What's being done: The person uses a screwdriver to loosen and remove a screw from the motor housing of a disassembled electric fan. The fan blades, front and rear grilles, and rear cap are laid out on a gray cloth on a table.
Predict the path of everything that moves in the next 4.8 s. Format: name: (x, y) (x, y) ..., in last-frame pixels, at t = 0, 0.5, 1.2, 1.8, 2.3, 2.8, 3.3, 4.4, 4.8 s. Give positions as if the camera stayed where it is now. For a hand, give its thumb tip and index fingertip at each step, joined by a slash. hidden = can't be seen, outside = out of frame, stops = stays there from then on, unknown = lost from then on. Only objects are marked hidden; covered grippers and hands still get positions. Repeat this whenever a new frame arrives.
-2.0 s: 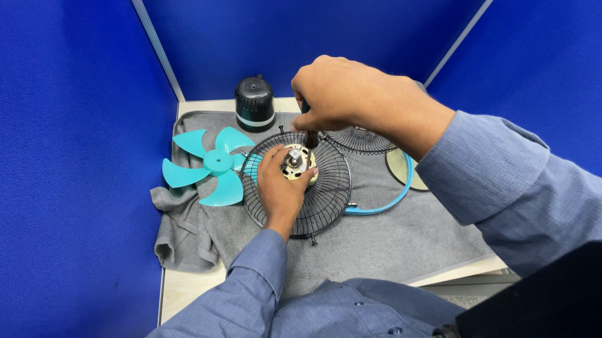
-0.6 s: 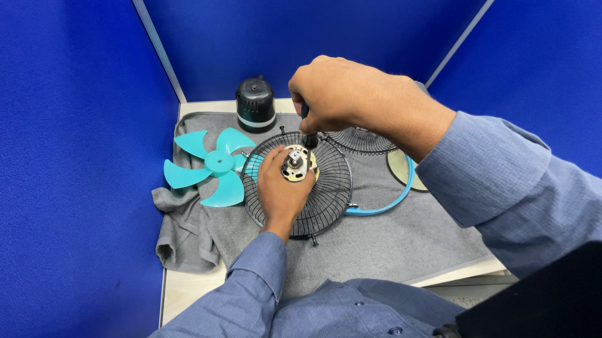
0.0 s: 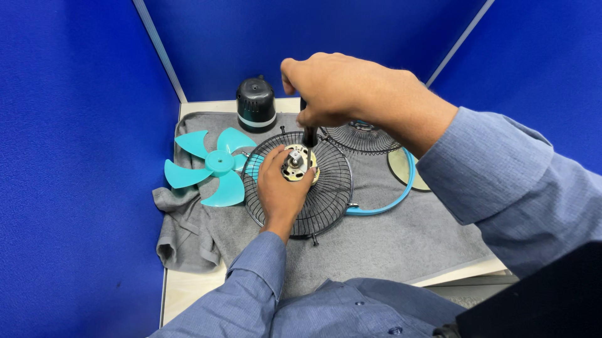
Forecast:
right hand: (303, 124)/(296, 86) (305, 130)/(296, 88) (307, 140)/(298, 110) (301, 129)/(319, 116) (307, 146)/(285, 122) (308, 135)/(300, 110) (289, 123)/(305, 102) (310, 143)/(301, 112) (320, 133)/(308, 103)

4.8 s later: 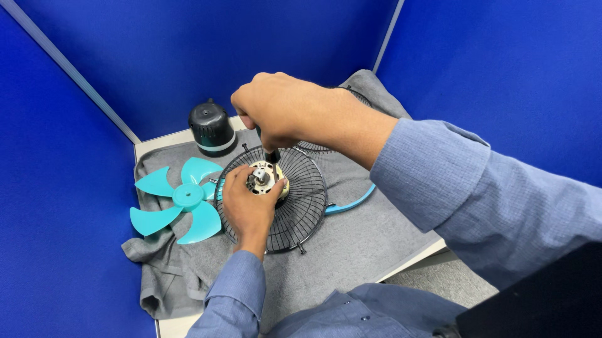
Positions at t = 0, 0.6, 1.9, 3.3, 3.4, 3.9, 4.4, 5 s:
black-handled screwdriver: (272, 155) (268, 157) (270, 157) (260, 152) (257, 151) (245, 153) (248, 153) (255, 152)
left hand: (284, 183)/(254, 171) (284, 184)/(252, 173) (284, 188)/(252, 176) (280, 189)/(269, 191) stops
right hand: (275, 150)/(256, 123) (267, 154)/(248, 127) (274, 146)/(249, 125) (229, 138)/(241, 120) (222, 130)/(233, 113) (227, 140)/(215, 108) (227, 135)/(220, 104) (231, 130)/(225, 99)

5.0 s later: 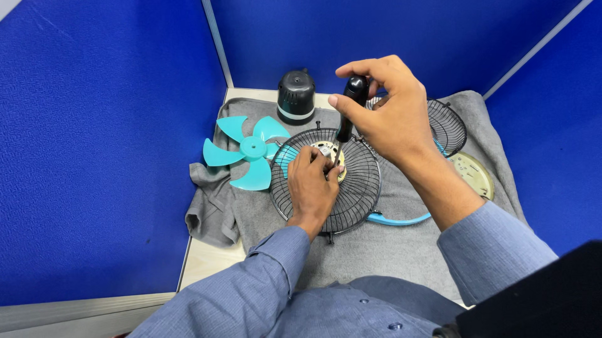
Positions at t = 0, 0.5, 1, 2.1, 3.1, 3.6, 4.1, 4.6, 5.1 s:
right hand: (331, 101)/(340, 71) (336, 101)/(346, 73) (338, 106)/(347, 75) (342, 101)/(357, 75) (344, 97)/(357, 70) (354, 100)/(354, 73) (354, 100)/(353, 75) (357, 95)/(362, 76) (353, 92)/(364, 73)

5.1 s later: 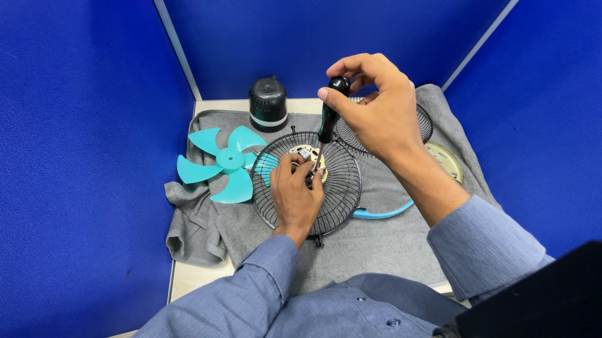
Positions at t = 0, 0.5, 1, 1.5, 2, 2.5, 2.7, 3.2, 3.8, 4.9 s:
black-handled screwdriver: (325, 131) (326, 132) (326, 132) (327, 156) (326, 172) (327, 180) (343, 183) (356, 180) (386, 193) (457, 198)
small metal screw: hidden hidden hidden hidden hidden hidden hidden (331, 188) (361, 201) hidden
left hand: (321, 175)/(313, 166) (322, 172)/(310, 172) (321, 173)/(310, 173) (315, 176)/(312, 169) (308, 178)/(307, 167) (307, 183)/(309, 172) (305, 180)/(305, 171) (329, 179)/(325, 185) (359, 195)/(355, 203) (387, 202)/(382, 205)
right hand: (324, 93)/(332, 74) (323, 96)/(329, 80) (327, 97)/(328, 81) (325, 110)/(328, 94) (338, 185)/(336, 158) (345, 192)/(337, 178) (360, 194)/(357, 186) (335, 193)/(334, 184) (370, 198)/(368, 199) (444, 188)/(445, 188)

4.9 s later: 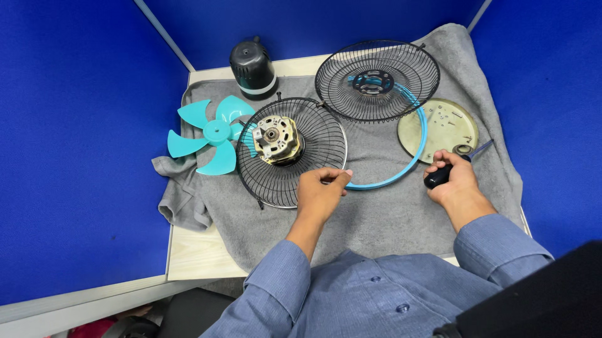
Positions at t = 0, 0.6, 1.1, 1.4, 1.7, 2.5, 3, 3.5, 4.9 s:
black-handled screwdriver: (458, 163) (431, 154) (417, 144) (416, 143) (411, 141) (288, 107) (266, 97) (266, 101) (240, 89)
left hand: (350, 173)/(347, 177) (329, 217)/(311, 227) (328, 242)/(303, 246) (320, 261)/(298, 264) (328, 252)/(314, 257) (267, 145)/(252, 132) (253, 137)/(245, 124) (266, 135)/(249, 123) (243, 142)/(234, 135)
right hand: (444, 151)/(444, 152) (415, 148)/(414, 148) (399, 143)/(399, 142) (399, 144)/(396, 139) (394, 143)/(391, 138) (298, 118)/(302, 102) (276, 100)/(280, 83) (271, 100)/(279, 78) (241, 84)/(246, 49)

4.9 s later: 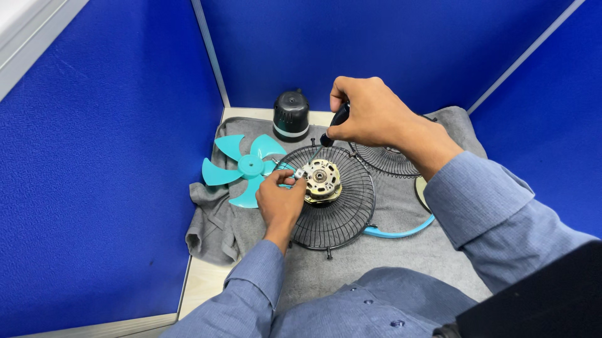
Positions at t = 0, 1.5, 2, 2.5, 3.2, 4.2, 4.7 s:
black-handled screwdriver: (329, 136) (307, 129) (304, 135) (307, 139) (307, 139) (308, 134) (311, 132)
left hand: (302, 180)/(291, 174) (315, 168)/(308, 165) (315, 166)/(308, 167) (315, 168)/(309, 167) (317, 165)/(310, 164) (318, 163)/(309, 161) (313, 168)/(308, 163)
right hand: (332, 132)/(341, 109) (280, 114)/(292, 90) (284, 109)/(291, 89) (291, 109)/(298, 90) (287, 123)/(295, 93) (291, 120)/(297, 88) (303, 111)/(297, 81)

